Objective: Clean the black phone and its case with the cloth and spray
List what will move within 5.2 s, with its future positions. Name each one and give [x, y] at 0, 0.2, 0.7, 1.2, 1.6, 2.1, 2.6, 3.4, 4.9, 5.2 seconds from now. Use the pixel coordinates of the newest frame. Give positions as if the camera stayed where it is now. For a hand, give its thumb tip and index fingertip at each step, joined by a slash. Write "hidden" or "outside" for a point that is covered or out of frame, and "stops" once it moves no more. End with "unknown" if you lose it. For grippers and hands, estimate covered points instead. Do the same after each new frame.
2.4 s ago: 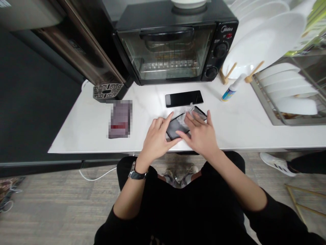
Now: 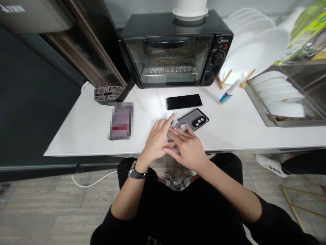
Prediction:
light gray cleaning cloth: [176, 129] [178, 130] [187, 116] [192, 123] [185, 117] [196, 115] [175, 126] [183, 119] [177, 129] [174, 130]
right hand: [166, 147]/[169, 133] [180, 146]/[177, 138] [174, 131]/[184, 117] [187, 138]/[189, 124] [172, 128]/[185, 115] [190, 129]/[193, 117] [170, 140]/[173, 125] [175, 137]/[178, 122] [173, 155]/[173, 136] [170, 151]/[169, 133]

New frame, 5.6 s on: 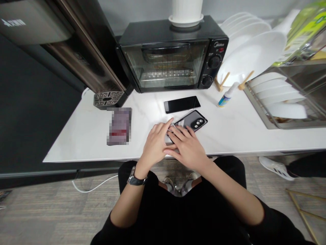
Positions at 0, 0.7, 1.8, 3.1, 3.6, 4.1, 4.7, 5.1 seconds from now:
light gray cleaning cloth: [173, 132] [189, 128] [174, 132] [180, 127] [175, 131] [196, 115] [190, 118] [194, 114]
right hand: [164, 151]/[166, 133] [185, 144]/[186, 135] [164, 160]/[167, 136] [176, 145]/[175, 128] [166, 163]/[167, 137] [182, 133]/[189, 118] [171, 142]/[180, 123] [179, 129]/[186, 117]

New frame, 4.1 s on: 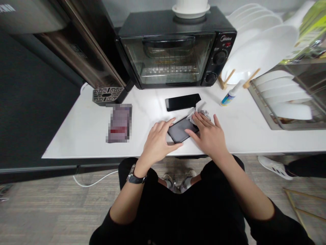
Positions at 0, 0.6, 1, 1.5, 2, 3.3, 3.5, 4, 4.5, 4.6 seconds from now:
light gray cleaning cloth: [198, 114] [192, 117] [196, 113] [193, 115] [198, 116] [178, 125] [176, 127] [201, 115] [199, 112] [204, 116]
left hand: [182, 143]/[176, 119] [179, 142]/[176, 119] [181, 143]/[176, 119] [181, 142]/[176, 119] [182, 141]/[176, 118] [174, 139]/[175, 115] [175, 140]/[175, 115] [182, 143]/[178, 116] stops
right hand: [183, 132]/[190, 116] [172, 141]/[181, 122] [180, 128]/[188, 115] [181, 131]/[186, 118] [183, 136]/[189, 121] [162, 152]/[166, 132] [163, 152]/[167, 133] [191, 135]/[197, 119] [190, 128]/[192, 118] [192, 131]/[196, 120]

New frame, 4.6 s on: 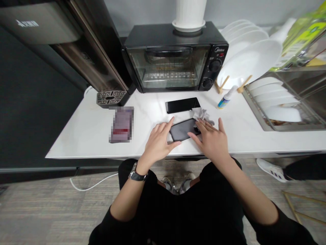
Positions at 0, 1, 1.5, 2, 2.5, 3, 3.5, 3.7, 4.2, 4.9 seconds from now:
black translucent phone case: [190, 129] [190, 128] [189, 128] [182, 128] [183, 126] [188, 127] [187, 126] stops
light gray cleaning cloth: [202, 117] [199, 124] [205, 124] [205, 124] [206, 125] [218, 108] [173, 136] [200, 117] [200, 119] [174, 135]
left hand: [181, 142]/[176, 116] [181, 142]/[176, 119] [181, 142]/[174, 118] [169, 132]/[168, 118] [176, 134]/[177, 128] [178, 135]/[180, 130] [173, 138]/[174, 140] [177, 136]/[180, 133] [178, 136]/[181, 132] [173, 139]/[172, 144]
right hand: [191, 132]/[195, 121] [201, 134]/[198, 131] [203, 133]/[200, 129] unknown

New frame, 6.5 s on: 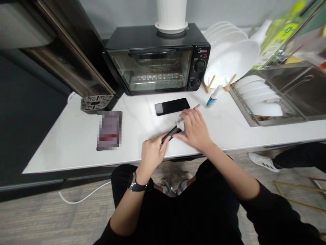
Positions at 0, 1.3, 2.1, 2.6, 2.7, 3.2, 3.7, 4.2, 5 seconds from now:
light gray cleaning cloth: [184, 122] [162, 140] [174, 132] [160, 141] [166, 137] [169, 135] [187, 121] [157, 145] [157, 145]
left hand: [168, 138]/[169, 137] [165, 143]/[163, 148] [167, 140]/[167, 142] [165, 142]/[162, 147] [167, 141]/[165, 145] [165, 142]/[166, 144] [168, 140]/[172, 133] [164, 143]/[164, 148] [163, 143]/[162, 150]
right hand: [170, 138]/[176, 118] [150, 162]/[156, 134] [164, 149]/[170, 125] [147, 169]/[155, 137] [158, 158]/[163, 131] [152, 165]/[164, 132] [177, 138]/[180, 117] [157, 137]/[158, 135] [156, 136]/[159, 140]

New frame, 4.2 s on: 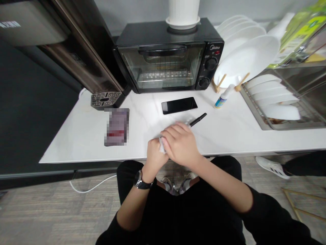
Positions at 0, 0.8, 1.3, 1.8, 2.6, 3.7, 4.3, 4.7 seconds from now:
light gray cleaning cloth: [163, 144] [163, 144] [176, 131] [184, 123] [175, 134] [185, 124] [166, 141] [167, 141]
left hand: [169, 142]/[169, 147] [169, 142]/[167, 149] [173, 137]/[172, 141] [175, 137]/[175, 137] [173, 139]/[173, 142] [176, 138]/[178, 131] [169, 141]/[169, 147] [169, 144]/[168, 149]
right hand: [163, 136]/[164, 134] [163, 135]/[165, 139] [178, 118]/[175, 124] [184, 113]/[180, 119] [175, 125]/[171, 128] [187, 112]/[188, 121] [166, 131]/[169, 136] [167, 134]/[170, 139]

